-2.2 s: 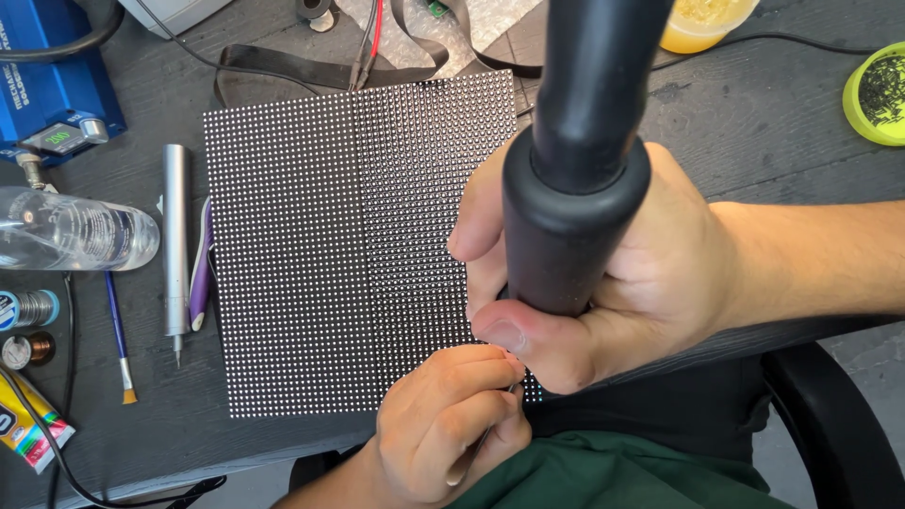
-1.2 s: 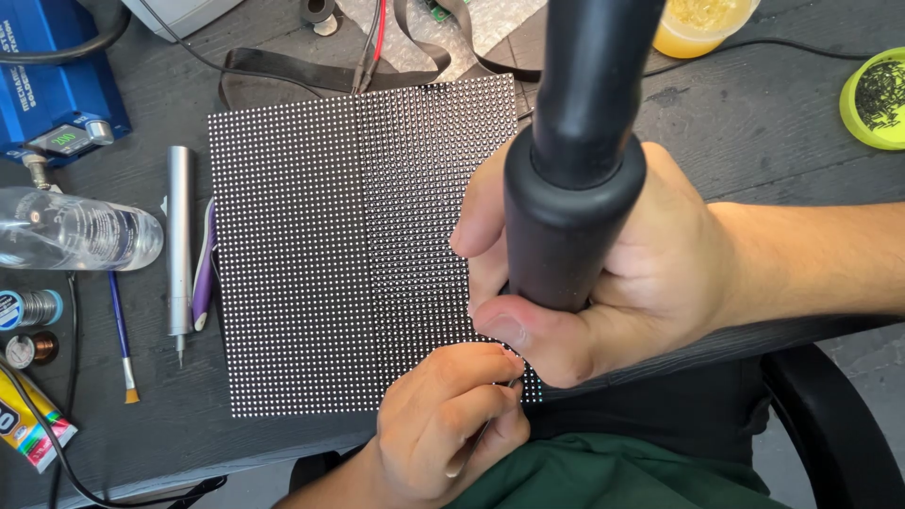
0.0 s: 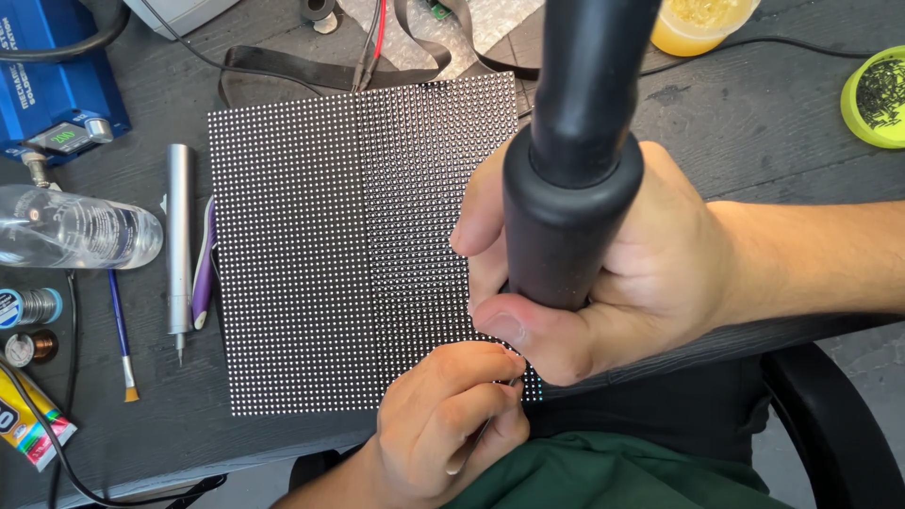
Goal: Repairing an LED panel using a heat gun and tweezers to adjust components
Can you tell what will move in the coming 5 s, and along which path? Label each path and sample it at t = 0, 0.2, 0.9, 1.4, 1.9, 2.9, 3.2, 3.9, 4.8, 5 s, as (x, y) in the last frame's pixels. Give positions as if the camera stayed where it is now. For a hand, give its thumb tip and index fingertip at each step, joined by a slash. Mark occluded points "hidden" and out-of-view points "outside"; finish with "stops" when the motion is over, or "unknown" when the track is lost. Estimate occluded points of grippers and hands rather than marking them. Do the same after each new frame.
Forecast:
metal tweezers: (478, 431) (477, 431) (478, 434) (479, 435) (479, 438) (490, 449) (489, 448) (483, 445) stops
left hand: (514, 388)/(504, 394) (513, 391)/(506, 393) (516, 385)/(505, 400) (513, 385)/(502, 398) (515, 390)/(503, 402) (528, 403)/(515, 402) stops

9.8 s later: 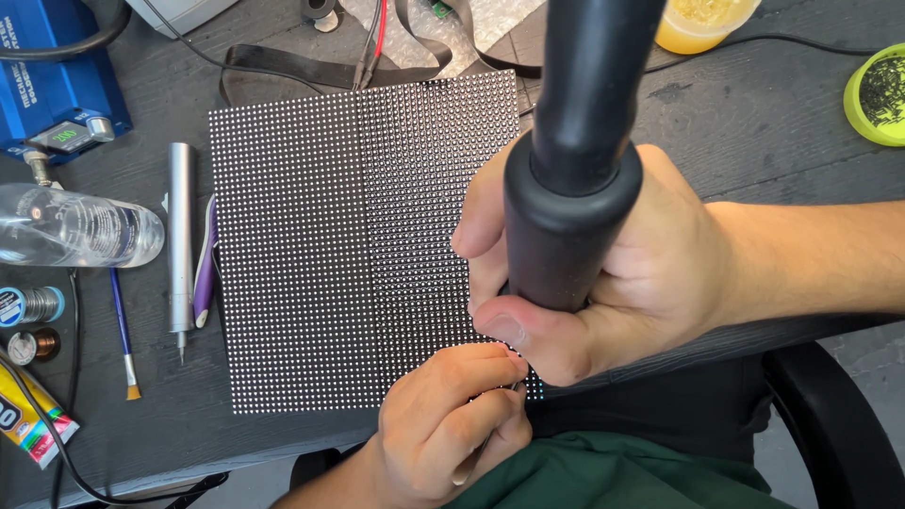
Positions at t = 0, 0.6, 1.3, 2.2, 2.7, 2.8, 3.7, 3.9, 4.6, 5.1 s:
black heat gun: (567, 205) (568, 204) (670, 224) (685, 335) (683, 329) (683, 330) (654, 339) (652, 336) (653, 331) (659, 332)
metal tweezers: (482, 443) (481, 443) (472, 420) (459, 424) (454, 427) (453, 429) (450, 428) (454, 426) stops
left hand: (520, 391)/(510, 396) (518, 388)/(510, 396) (506, 389)/(497, 391) (483, 381)/(477, 394) (476, 382)/(474, 396) (477, 384)/(475, 398) (473, 386)/(471, 403) (477, 383)/(474, 403) stops
right hand: (488, 318)/(472, 239) (486, 316)/(470, 236) (554, 306)/(535, 231) (693, 360)/(676, 291) (670, 355)/(604, 306) (670, 361)/(594, 311) (606, 357)/(546, 326) (601, 373)/(546, 330) (597, 358)/(544, 323) (609, 351)/(546, 321)

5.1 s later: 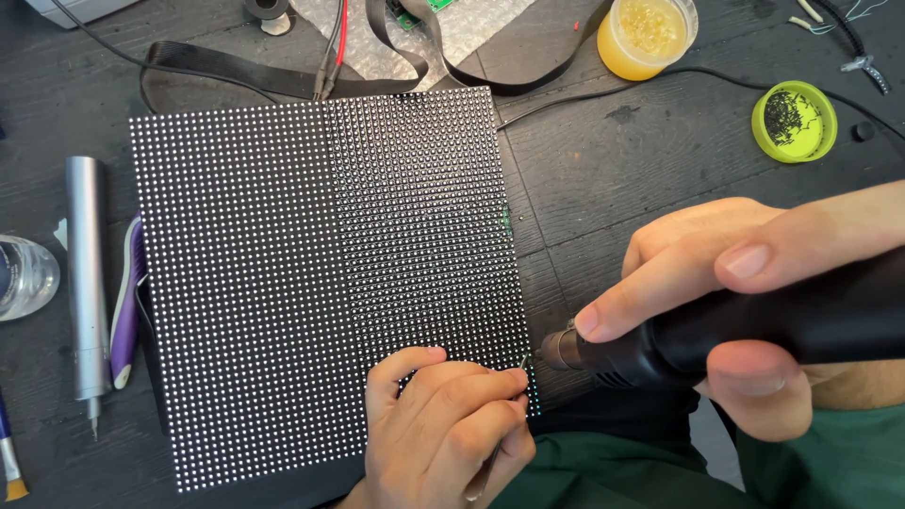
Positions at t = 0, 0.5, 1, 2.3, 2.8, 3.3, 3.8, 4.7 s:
metal tweezers: (496, 445) (499, 447) (500, 452) (500, 457) (492, 451) (484, 420) stops
left hand: (514, 393)/(513, 415) (518, 398)/(517, 419) (521, 405)/(515, 421) (522, 402)/(519, 422) (517, 401)/(514, 420) (518, 386)/(507, 397) stops
right hand: (735, 343)/(596, 325) (747, 351)/(595, 323) (741, 353)/(594, 324) (736, 354)/(589, 321) (739, 351)/(587, 323) (746, 357)/(597, 320) (749, 366)/(596, 328) (739, 366)/(590, 325)

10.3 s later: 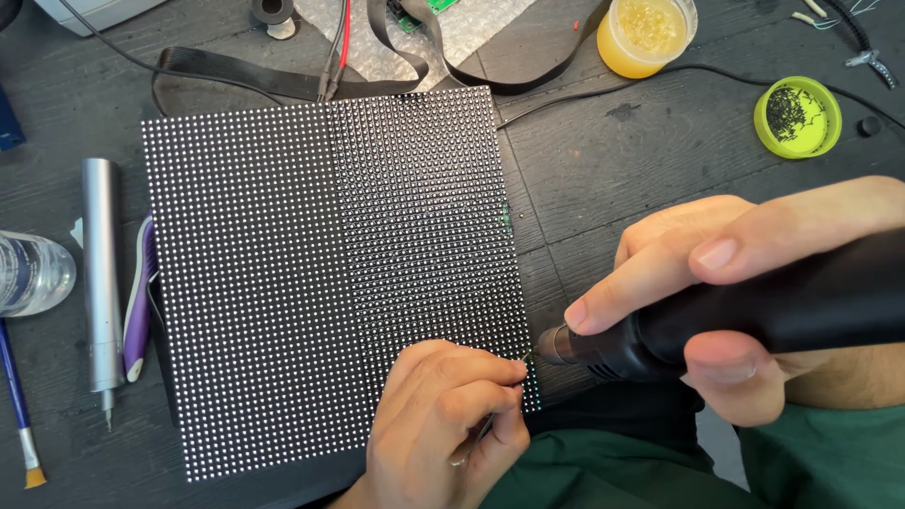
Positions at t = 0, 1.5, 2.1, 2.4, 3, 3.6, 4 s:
right hand: (708, 349)/(607, 318) (713, 349)/(589, 314) (710, 344)/(668, 280) (716, 342)/(640, 285) (747, 340)/(588, 311) stops

